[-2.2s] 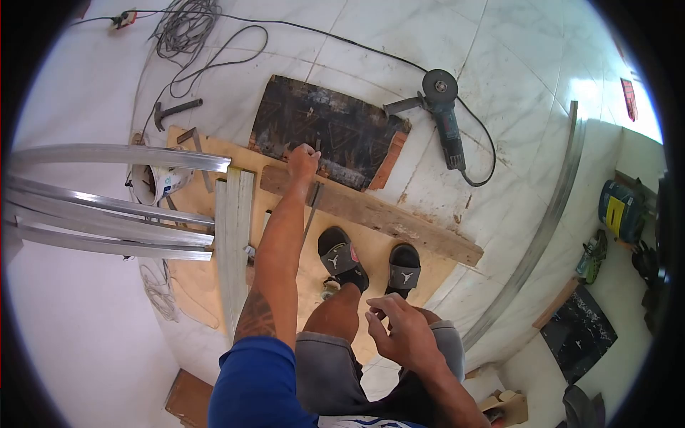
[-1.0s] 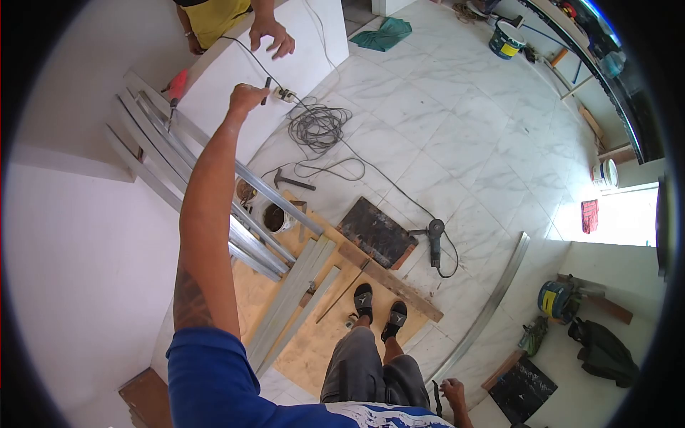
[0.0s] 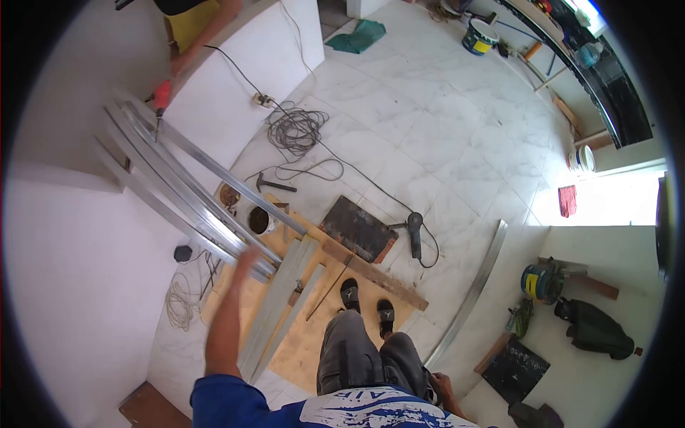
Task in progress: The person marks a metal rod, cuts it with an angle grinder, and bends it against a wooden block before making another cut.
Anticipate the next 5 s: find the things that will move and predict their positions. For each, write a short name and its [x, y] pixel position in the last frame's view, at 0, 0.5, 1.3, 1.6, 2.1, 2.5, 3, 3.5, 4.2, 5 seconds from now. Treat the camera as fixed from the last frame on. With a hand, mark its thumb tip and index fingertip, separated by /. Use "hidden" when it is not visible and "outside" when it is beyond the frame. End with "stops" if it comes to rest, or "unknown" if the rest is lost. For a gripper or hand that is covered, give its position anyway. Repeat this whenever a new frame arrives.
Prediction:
left hand: [260, 253]/[260, 249] [328, 395]/[328, 394] [315, 400]/[316, 397] [303, 398]/[305, 396] [307, 383]/[308, 382] [325, 391]/[326, 389] [329, 393]/[330, 390] [335, 405]/[336, 402] [318, 408]/[320, 405] [354, 411]/[351, 409]
right hand: [431, 375]/[430, 377] [450, 345]/[448, 347] [437, 349]/[438, 351] [404, 379]/[407, 379] [413, 393]/[414, 389] [434, 360]/[436, 359] [441, 360]/[441, 358] [440, 357]/[440, 355] [426, 364]/[425, 361] [423, 372]/[425, 374]

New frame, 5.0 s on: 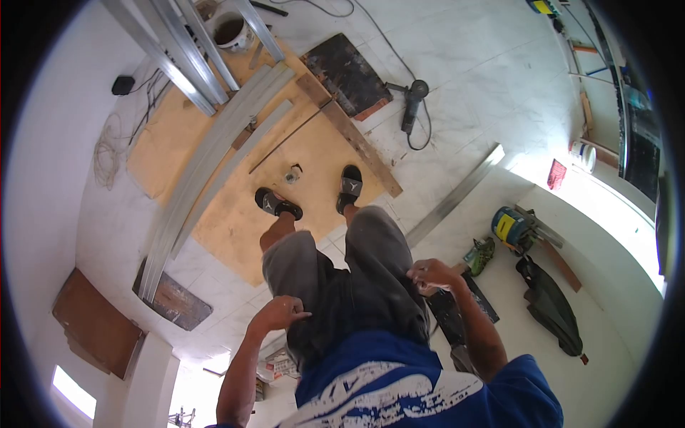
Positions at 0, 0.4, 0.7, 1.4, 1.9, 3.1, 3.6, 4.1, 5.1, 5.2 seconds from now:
angle grinder: [413, 104] [413, 104] [412, 105] [416, 101] [410, 102] [326, 125] [320, 124] stops
long dark metal rod: [289, 136] [289, 136] [289, 136] [289, 136] [289, 136] [303, 125] [302, 127] [305, 130] [313, 130] [313, 130]
left hand: [301, 312]/[297, 309] [283, 158]/[279, 158] [287, 141]/[283, 140] [302, 184]/[301, 188] [313, 181]/[309, 183] [314, 127]/[310, 117] [311, 129]/[307, 118] [312, 127]/[305, 118] [324, 123]/[320, 123] [324, 123]/[321, 123]
right hand: [411, 268]/[411, 272] [399, 156]/[405, 155] [407, 108]/[423, 115] [408, 108]/[419, 111] [403, 109]/[409, 109] [328, 137]/[328, 132] stops

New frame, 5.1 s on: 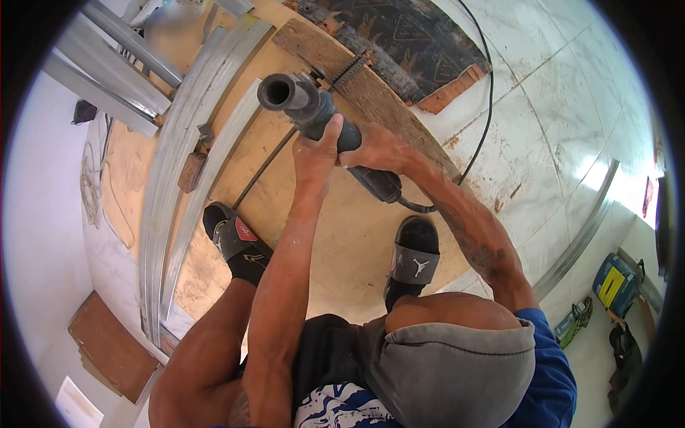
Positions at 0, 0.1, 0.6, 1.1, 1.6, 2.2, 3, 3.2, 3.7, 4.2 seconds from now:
angle grinder: [332, 128] [332, 128] [334, 127] [335, 127] [335, 127] [326, 126] [310, 133] stops
long dark metal rod: [289, 136] [289, 136] [289, 136] [289, 136] [289, 136] [289, 136] [286, 153] [290, 149] [305, 128] [305, 124]
left hand: [337, 116]/[332, 118] [338, 115]/[334, 117] [340, 116]/[336, 119] [341, 116]/[336, 119] [341, 117]/[337, 119] [333, 123]/[327, 124] [281, 160]/[279, 151] [286, 152]/[284, 146] [295, 135]/[292, 115] [291, 133]/[290, 115]
right hand: [344, 162]/[345, 149] [344, 162]/[344, 149] [345, 162]/[345, 148] [346, 161]/[346, 149] [345, 162]/[346, 149] [339, 162]/[341, 147] [325, 177]/[329, 147] [325, 179]/[329, 149] [324, 179]/[329, 147] [327, 172]/[331, 148]

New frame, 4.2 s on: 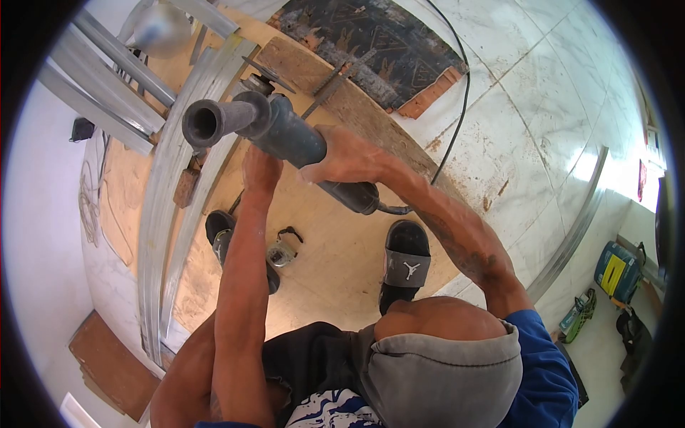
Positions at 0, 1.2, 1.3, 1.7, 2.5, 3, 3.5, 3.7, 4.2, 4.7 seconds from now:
angle grinder: [293, 140] [296, 142] [295, 142] [293, 144] [298, 139] [315, 133] stops
long dark metal rod: [289, 136] [289, 135] [288, 137] [286, 139] [289, 133] [275, 150] stops
left hand: [278, 146]/[275, 129] [284, 138]/[277, 119] [283, 141]/[276, 121] [285, 139]/[281, 118] [285, 140]/[282, 120] [282, 134]/[311, 134] [325, 128]/[326, 137] stops
right hand: [308, 177]/[313, 156] [307, 180]/[314, 156] [307, 180]/[314, 155] [306, 182]/[311, 156] [313, 179]/[317, 152] [324, 168]/[327, 148] [331, 168]/[333, 155] stops

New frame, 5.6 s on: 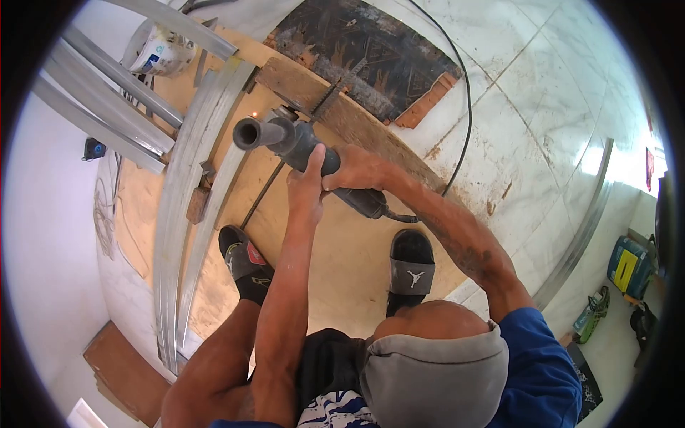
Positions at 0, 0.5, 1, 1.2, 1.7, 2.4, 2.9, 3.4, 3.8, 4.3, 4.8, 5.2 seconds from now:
angle grinder: [314, 155] [332, 108] [462, 87] [493, 95] [513, 126] [503, 120] [505, 125] stops
left hand: [319, 147]/[321, 152] [335, 128]/[328, 128] [390, 149]/[375, 142] [375, 137]/[368, 135] [406, 157]/[397, 152] [419, 164]/[412, 156] [432, 189]/[420, 178] [426, 195]/[416, 178] [412, 198]/[404, 183] [408, 195]/[401, 181] [415, 200]/[408, 185] [415, 209]/[407, 192]
right hand: [326, 185]/[329, 172] [334, 148]/[355, 105] [454, 125]/[476, 106] [486, 139]/[501, 126] [505, 153]/[516, 147] [494, 141]/[512, 141] [492, 140]/[518, 136] [495, 144]/[517, 131] [501, 144]/[521, 125] stops

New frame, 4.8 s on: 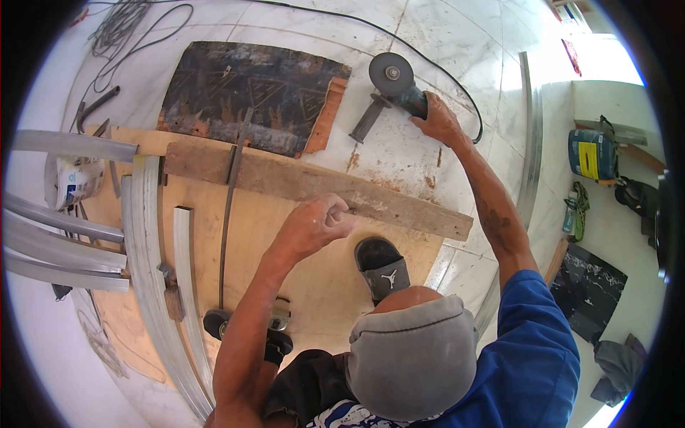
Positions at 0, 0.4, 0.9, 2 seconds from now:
left hand: [351, 225]/[340, 212] [356, 231]/[343, 217] [362, 232]/[347, 218] [306, 309]/[292, 286]
right hand: [412, 118]/[426, 92] [413, 118]/[426, 93] [412, 118]/[426, 92] [434, 138]/[457, 98]

